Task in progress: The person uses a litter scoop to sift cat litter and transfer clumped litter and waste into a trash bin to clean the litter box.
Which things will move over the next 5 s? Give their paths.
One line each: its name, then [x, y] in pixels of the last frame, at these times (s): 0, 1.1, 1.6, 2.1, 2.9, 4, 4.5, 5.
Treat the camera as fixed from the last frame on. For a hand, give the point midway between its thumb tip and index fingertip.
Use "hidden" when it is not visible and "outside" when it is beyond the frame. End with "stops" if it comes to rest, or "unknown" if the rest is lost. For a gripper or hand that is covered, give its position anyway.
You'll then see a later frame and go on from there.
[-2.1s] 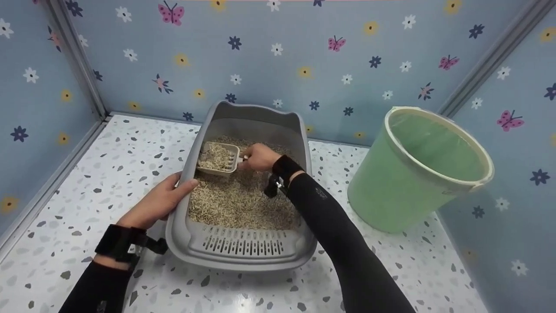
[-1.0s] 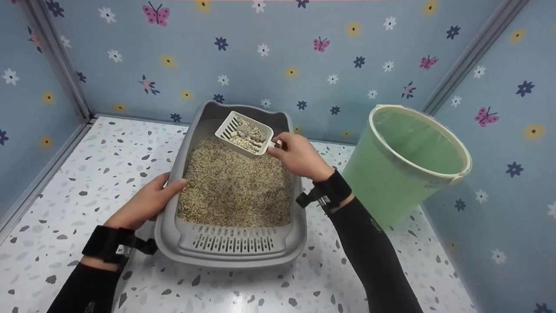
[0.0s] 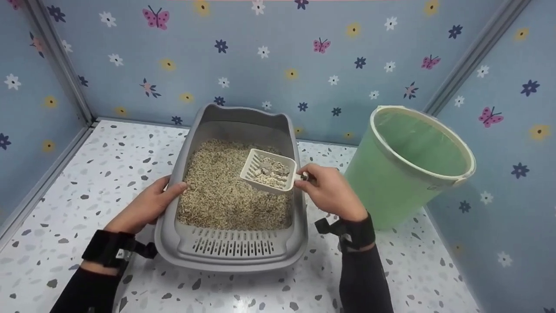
beige slotted litter scoop: [272, 172] hidden [268, 183] [271, 189] [266, 189] [278, 191] [261, 193] [267, 189]
gray clumps of litter waste: [272, 170] hidden [259, 181] [269, 188] [264, 188] [275, 191] [255, 190] [262, 189]

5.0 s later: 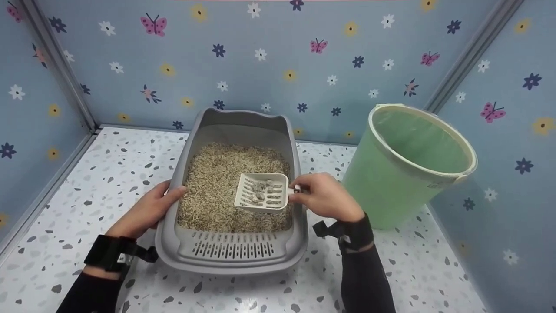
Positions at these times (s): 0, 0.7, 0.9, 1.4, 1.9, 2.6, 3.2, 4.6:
beige slotted litter scoop: [267, 191] [275, 176] [289, 163] [333, 131] [381, 113] [409, 123] [410, 128] [409, 120]
gray clumps of litter waste: [261, 191] [270, 175] [285, 162] [330, 130] [379, 113] [408, 125] [403, 131] hidden
right hand: [283, 192] [292, 179] [309, 169] [351, 143] [393, 126] [418, 137] [431, 145] [430, 140]

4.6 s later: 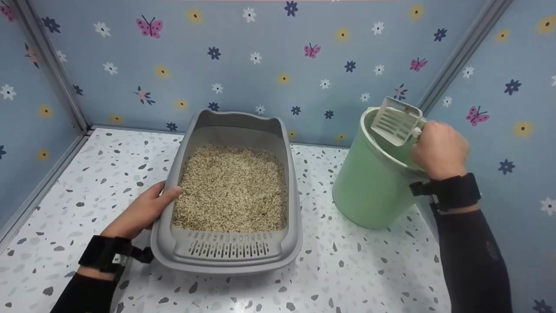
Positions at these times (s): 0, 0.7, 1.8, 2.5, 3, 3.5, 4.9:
beige slotted litter scoop: [399, 123] [356, 114] [246, 164] [235, 180] [249, 192] stops
left hand: [172, 179] [172, 178] [171, 178] [170, 178] [170, 179] [170, 178] [171, 198]
right hand: [419, 141] [378, 131] [262, 170] [249, 183] [252, 183] [270, 154] [287, 170]

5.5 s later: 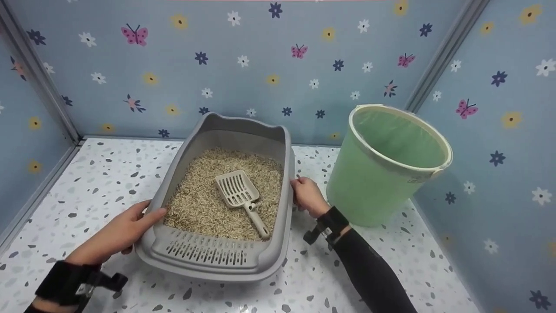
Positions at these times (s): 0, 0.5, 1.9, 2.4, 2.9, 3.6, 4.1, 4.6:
gray plastic litter box: [222, 198] [222, 199] [225, 198] [226, 196] [226, 195] [227, 191] stops
left hand: [156, 200] [153, 212] [139, 206] [136, 194] [151, 201] [154, 200] [149, 197] [142, 193]
right hand: [286, 180] [287, 173] [300, 179] [304, 184] [309, 181] [313, 185] [314, 186] [312, 193]

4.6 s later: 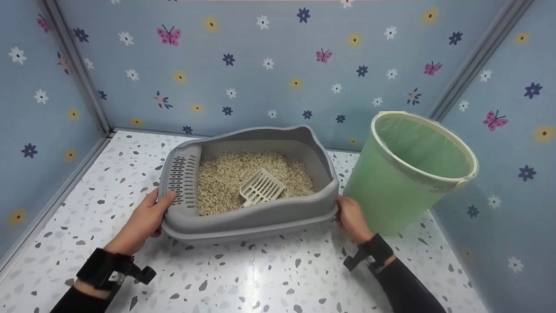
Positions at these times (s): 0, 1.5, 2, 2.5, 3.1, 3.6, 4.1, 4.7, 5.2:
left hand: [168, 185] [167, 184] [165, 180] [172, 180] [185, 183] [182, 171] [197, 185] [194, 176] [198, 180]
right hand: [329, 196] [328, 198] [328, 200] [326, 193] [328, 191] [327, 204] [329, 189] [327, 206] [313, 184]

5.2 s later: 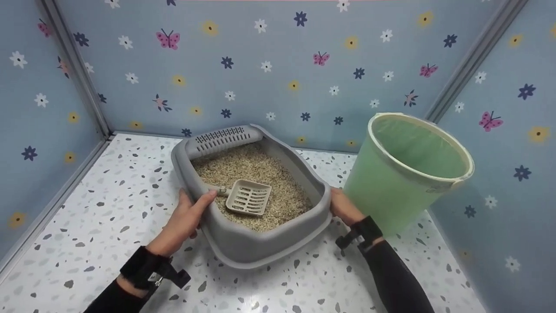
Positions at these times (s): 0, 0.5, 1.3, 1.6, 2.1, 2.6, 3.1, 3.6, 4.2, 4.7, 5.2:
right hand: [311, 185] [313, 211] [305, 196] [307, 200] [311, 199] [269, 166] [233, 178] [234, 191] [241, 195] [250, 194] [264, 185]

